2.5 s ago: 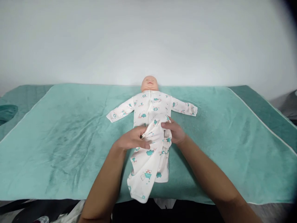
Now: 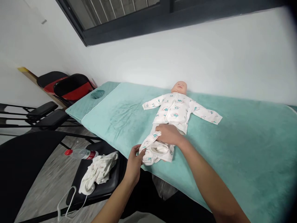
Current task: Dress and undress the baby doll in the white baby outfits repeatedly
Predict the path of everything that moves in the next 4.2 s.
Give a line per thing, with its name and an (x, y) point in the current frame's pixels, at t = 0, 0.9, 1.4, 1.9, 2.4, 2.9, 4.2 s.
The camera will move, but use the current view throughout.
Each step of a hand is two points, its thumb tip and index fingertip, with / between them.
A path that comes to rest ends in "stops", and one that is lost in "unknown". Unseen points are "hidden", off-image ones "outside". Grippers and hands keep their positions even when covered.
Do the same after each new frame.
white printed baby pants: (156, 149) (156, 139) (154, 136) (153, 138) (153, 138) (153, 138) (148, 133)
left hand: (146, 148)/(143, 146) (152, 116)/(154, 121) (152, 120)/(153, 117) (164, 118)/(165, 111) (146, 114)/(146, 113) (151, 120)/(151, 122) (157, 112)/(154, 113)
right hand: (156, 136)/(158, 135) (158, 126)/(160, 126) (165, 119)/(167, 119) (170, 118)/(172, 117) (190, 123)/(195, 120) (205, 123)/(208, 119) (168, 135)/(168, 134)

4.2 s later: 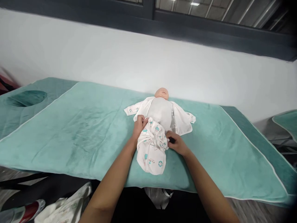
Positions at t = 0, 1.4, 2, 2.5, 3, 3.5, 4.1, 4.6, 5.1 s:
white printed baby pants: (152, 147) (149, 151) (153, 149) (159, 139) (162, 133) (163, 132) (159, 131) (158, 131) (160, 133)
left hand: (147, 120)/(143, 121) (150, 127)/(148, 128) (148, 127)/(150, 120) (151, 112)/(152, 111) (151, 115)/(149, 118) (148, 123)/(150, 123) (149, 115)/(144, 113) (148, 114)/(145, 113) (150, 112)/(148, 110)
right hand: (165, 143)/(165, 141) (153, 134)/(156, 133) (172, 132)/(173, 132) (173, 113)/(171, 111) (170, 114)/(171, 114) (171, 121)/(172, 120) (170, 114)/(175, 116) (171, 115)/(172, 113) (174, 113)/(173, 111)

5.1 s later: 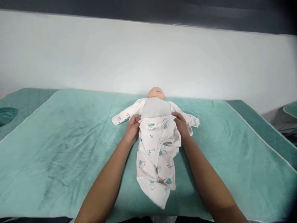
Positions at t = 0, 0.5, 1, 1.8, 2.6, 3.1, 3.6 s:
left hand: (144, 123)/(141, 120) (141, 118)/(145, 115) (142, 115)/(143, 112) (141, 125)/(145, 123) (145, 133)/(150, 129) (147, 127)/(147, 123) unknown
right hand: (173, 119)/(172, 116) (170, 117)/(166, 114) (167, 110)/(166, 110) (169, 113)/(169, 115) (168, 125)/(166, 119) (166, 127)/(163, 122) (165, 119)/(163, 116)

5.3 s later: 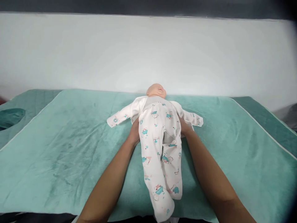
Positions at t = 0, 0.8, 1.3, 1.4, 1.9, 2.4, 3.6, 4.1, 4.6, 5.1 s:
white printed baby pants: (160, 152) (159, 153) (157, 153) (156, 153) (156, 154) (155, 148) (156, 148) (156, 148) (159, 147) (156, 148)
left hand: (151, 120)/(150, 114) (148, 119)/(147, 115) (142, 119)/(141, 116) (138, 117)/(137, 114) (141, 114)/(141, 114) (137, 109)/(138, 106) (143, 124)/(145, 119) (140, 121)/(142, 117) (147, 128)/(149, 124) (150, 130)/(148, 121)
right hand: (166, 124)/(166, 116) (165, 118)/(164, 115) (166, 118)/(164, 120) (170, 115)/(167, 115) (167, 112)/(167, 112) (167, 106)/(168, 104) unknown

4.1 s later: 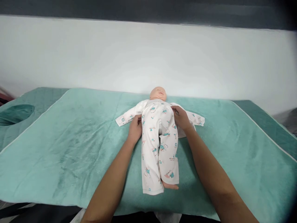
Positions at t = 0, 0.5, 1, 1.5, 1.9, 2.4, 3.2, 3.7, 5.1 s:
white printed baby pants: (159, 146) (162, 145) (160, 146) (158, 147) (157, 147) (158, 147) (160, 152) (160, 148) (161, 164)
white printed baby shirt: (159, 109) (159, 109) (159, 109) (159, 109) (159, 109) (159, 109) (159, 109) (159, 109) (159, 117)
left hand: (145, 120)/(146, 116) (151, 127)/(153, 123) (154, 128)/(153, 120) (155, 131)/(151, 121) (148, 136)/(147, 134) (138, 140)/(135, 149) (137, 138)/(134, 147) (137, 138)/(134, 147) (129, 130)/(129, 130)
right hand: (173, 111)/(170, 109) (175, 120)/(172, 120) (165, 131)/(164, 127) (165, 138)/(164, 137) (167, 140)/(164, 138) (178, 189)/(175, 183) outside (155, 204)/(153, 204) (187, 128)/(189, 129)

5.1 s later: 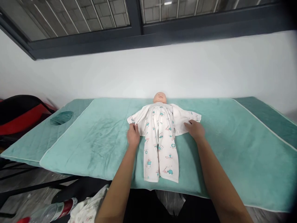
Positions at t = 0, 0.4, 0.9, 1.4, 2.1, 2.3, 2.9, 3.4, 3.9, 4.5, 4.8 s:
white printed baby shirt: (161, 116) (158, 116) (159, 118) (161, 118) (159, 119) (160, 121) (160, 124) stops
left hand: (137, 125)/(137, 125) (136, 125)/(135, 126) (139, 118)/(140, 114) (159, 128)/(161, 128) (156, 101)/(157, 100) (156, 100)/(157, 101) (156, 101)/(159, 104) (155, 98)/(156, 99) (159, 100)/(159, 101) stops
right hand: (185, 123)/(187, 124) (168, 113)/(168, 116) (173, 112)/(173, 118) (171, 114)/(172, 118) (168, 113)/(164, 113) (170, 108)/(167, 109) (158, 103)/(161, 107) (160, 98)/(159, 101) (164, 101)/(164, 104) (162, 101)/(161, 103) (161, 101)/(160, 102)

